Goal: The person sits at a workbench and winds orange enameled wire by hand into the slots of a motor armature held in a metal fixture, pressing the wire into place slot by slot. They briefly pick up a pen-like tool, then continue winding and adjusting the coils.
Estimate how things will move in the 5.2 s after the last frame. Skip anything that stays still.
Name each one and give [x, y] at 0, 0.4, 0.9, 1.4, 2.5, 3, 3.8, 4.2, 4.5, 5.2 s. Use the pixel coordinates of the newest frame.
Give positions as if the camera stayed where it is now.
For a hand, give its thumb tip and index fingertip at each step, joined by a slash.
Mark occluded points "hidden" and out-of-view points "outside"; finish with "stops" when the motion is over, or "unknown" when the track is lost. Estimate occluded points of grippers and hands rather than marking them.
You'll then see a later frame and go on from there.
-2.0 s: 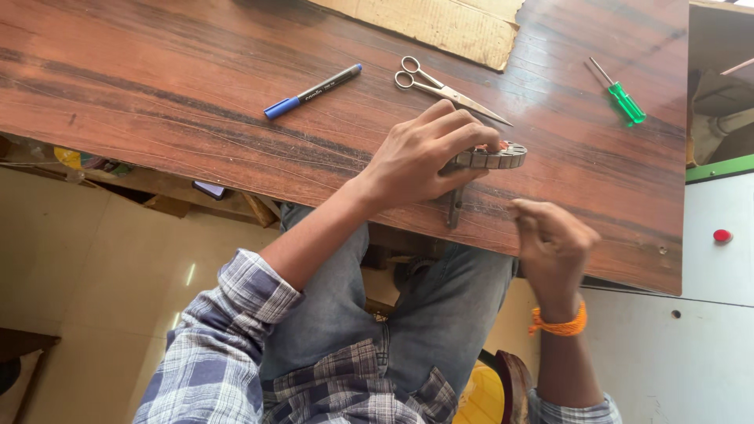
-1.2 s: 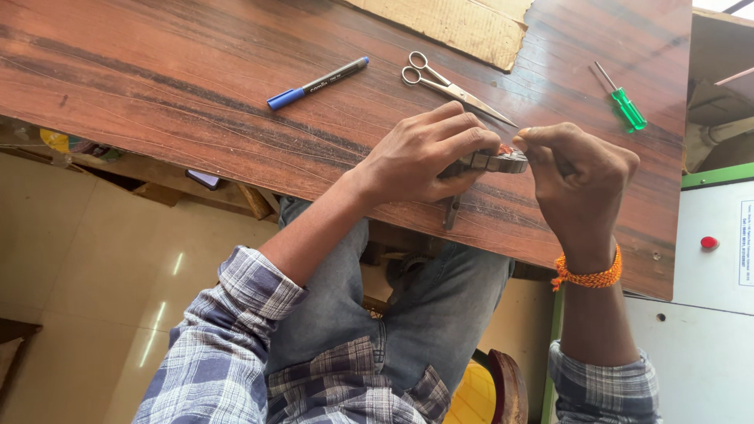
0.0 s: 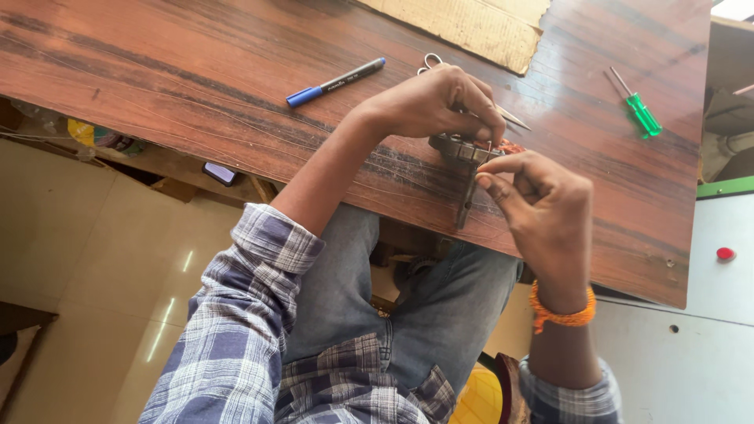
motor armature with copper coils and shaft: [477, 152] [492, 158] [493, 163] [493, 165] [486, 158] [485, 160] [493, 162] [494, 165] [495, 165] [477, 163]
thin copper winding wire: [485, 159] [482, 200] [532, 184] [537, 131] [484, 176] [472, 199] [530, 176] [534, 178] [536, 132] [491, 155]
left hand: [488, 143]/[504, 140] [501, 162]/[520, 137] [491, 176]/[514, 141] [500, 178]/[518, 141] [481, 140]/[496, 139] [488, 149]/[494, 143] [500, 171]/[504, 145] [497, 173]/[506, 145] [507, 180]/[508, 144] [485, 151]/[506, 143]
right hand: [487, 175]/[488, 170] [488, 208]/[485, 202] [544, 185]/[555, 192] [546, 121]/[557, 131] [495, 189]/[492, 181] [478, 215]/[471, 207] [541, 178]/[552, 179] [546, 176]/[558, 177] [546, 122]/[560, 128] [495, 162]/[506, 154]

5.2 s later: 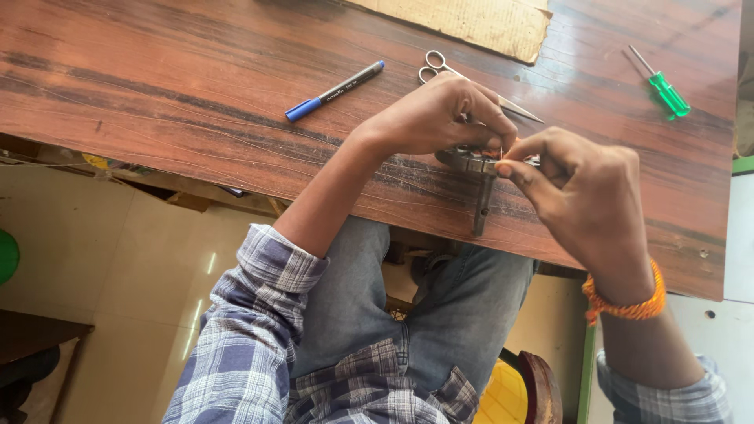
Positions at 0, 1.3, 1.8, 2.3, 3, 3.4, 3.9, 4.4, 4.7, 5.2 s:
motor armature with copper coils and shaft: [487, 163] [500, 160] [500, 161] [501, 160] [478, 160] [493, 153] [504, 162] stops
thin copper winding wire: [501, 154] [547, 191] [532, 185] [532, 102] [493, 151] [491, 164] [503, 199] [542, 211] [544, 199] [540, 164]
left hand: [495, 150]/[517, 140] [493, 177]/[512, 143] [498, 176]/[512, 138] [502, 178]/[511, 137] [480, 144]/[496, 137] [488, 145]/[504, 138] [500, 183]/[526, 137] [490, 175]/[509, 138] stops
right hand: [506, 162]/[517, 153] [561, 192]/[576, 195] [546, 178]/[561, 181] [535, 91]/[550, 97] [511, 154]/[515, 144] [496, 188]/[495, 178] [514, 208]/[509, 204] [558, 215]/[558, 209] [565, 202]/[562, 196] [557, 163]/[557, 160]

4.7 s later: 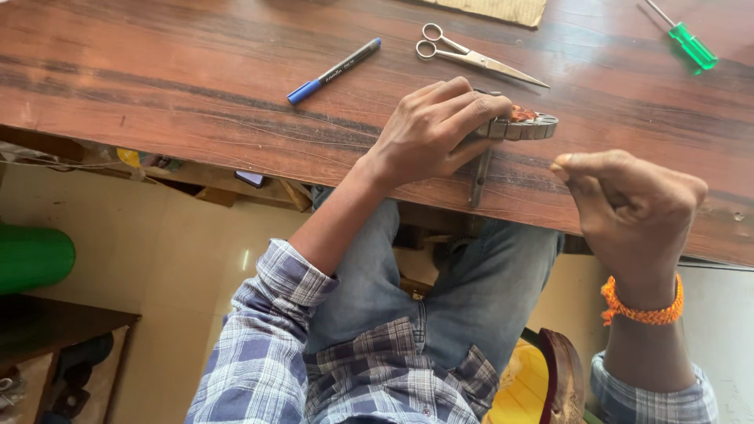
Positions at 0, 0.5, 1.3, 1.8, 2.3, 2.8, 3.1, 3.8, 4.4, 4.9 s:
thin copper winding wire: [547, 163] [538, 125] [518, 71] [513, 75] [487, 156] [569, 164] [544, 127] [536, 57] [503, 123] [503, 173]
left hand: [492, 143]/[508, 99] [496, 146]/[511, 101] [506, 152]/[508, 103] [508, 106]/[519, 97] [505, 109]/[520, 102] [508, 146]/[518, 100] [507, 142]/[515, 99] [523, 101]/[509, 46] [506, 110]/[524, 103] [517, 127]/[531, 97]
right hand: [570, 164]/[565, 158] [557, 123]/[556, 119] [526, 53]/[521, 54] [524, 68]/[530, 64] [488, 171]/[485, 167] [579, 165]/[588, 165] [559, 122]/[572, 130] [543, 46]/[560, 44] [509, 135]/[513, 128] [509, 183]/[507, 179]

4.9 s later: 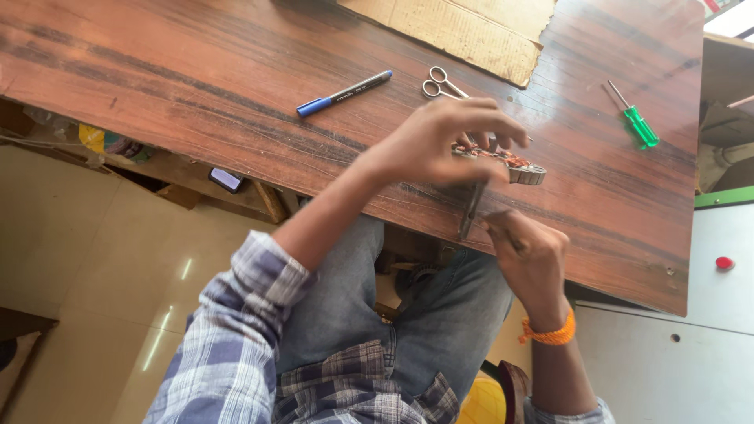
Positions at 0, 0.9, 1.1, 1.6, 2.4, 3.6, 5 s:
thin copper winding wire: [485, 210] [527, 141] [515, 132] [508, 153] [490, 185] [532, 192] [528, 159]
left hand: [507, 171]/[522, 146] [496, 184]/[512, 152] [505, 180]/[507, 133] [497, 152]/[509, 147] [491, 159]/[507, 150] [488, 180]/[505, 147] [492, 186]/[512, 150]
right hand: [490, 220]/[489, 216] [540, 137]/[541, 141] [526, 123]/[524, 120] [521, 143]/[523, 137] [500, 198]/[499, 192] [545, 196]/[549, 190] [543, 152]/[547, 152]

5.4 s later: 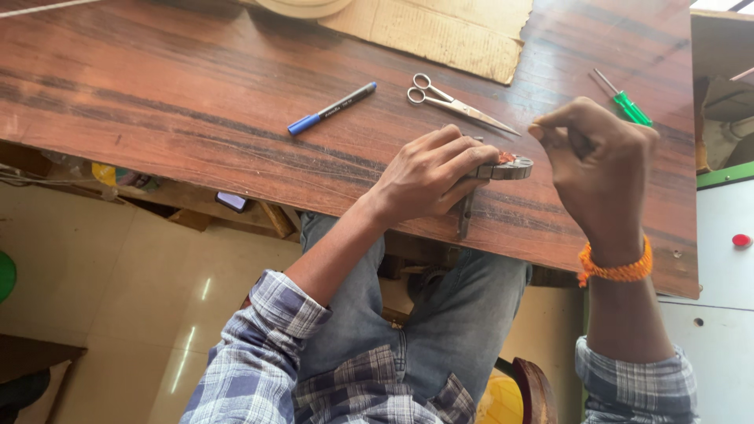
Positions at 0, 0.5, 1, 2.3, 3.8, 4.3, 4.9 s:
thin copper winding wire: [525, 132] [490, 113] [488, 155] [505, 220] [488, 147] [472, 205] [520, 176]
left hand: [484, 184]/[496, 149] [492, 139]/[485, 95] [476, 151]/[489, 148] [497, 198]/[501, 148] [482, 148]/[497, 143] [494, 163]/[500, 144] [485, 183]/[496, 150]
right hand: [537, 125]/[542, 129] [500, 103]/[495, 100] [504, 156]/[506, 147] [518, 228]/[512, 223] [495, 140]/[498, 132] [476, 219]/[473, 215] [536, 180]/[537, 182]

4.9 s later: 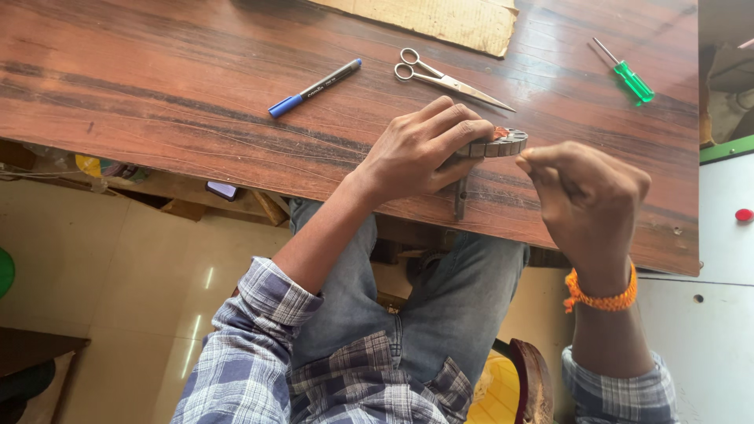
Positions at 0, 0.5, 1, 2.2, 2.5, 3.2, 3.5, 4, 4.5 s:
thin copper winding wire: [514, 154] [511, 99] [491, 87] [524, 164] [506, 146] [502, 111] [490, 98] [483, 130] [473, 150]
left hand: [477, 163]/[488, 127] [481, 164]/[491, 125] [496, 118]/[502, 105] [476, 163]/[488, 127] [477, 162]/[491, 127] [482, 162]/[492, 129] [489, 120]/[464, 47] [469, 131]/[484, 126] [472, 137]/[486, 131]
right hand: [530, 157]/[531, 160] [521, 91]/[525, 93] [495, 76]/[495, 72] [538, 166]/[541, 161] [519, 147]/[524, 143] [512, 97]/[513, 101] [499, 84]/[499, 87] [491, 125]/[493, 116] [476, 166]/[474, 159]

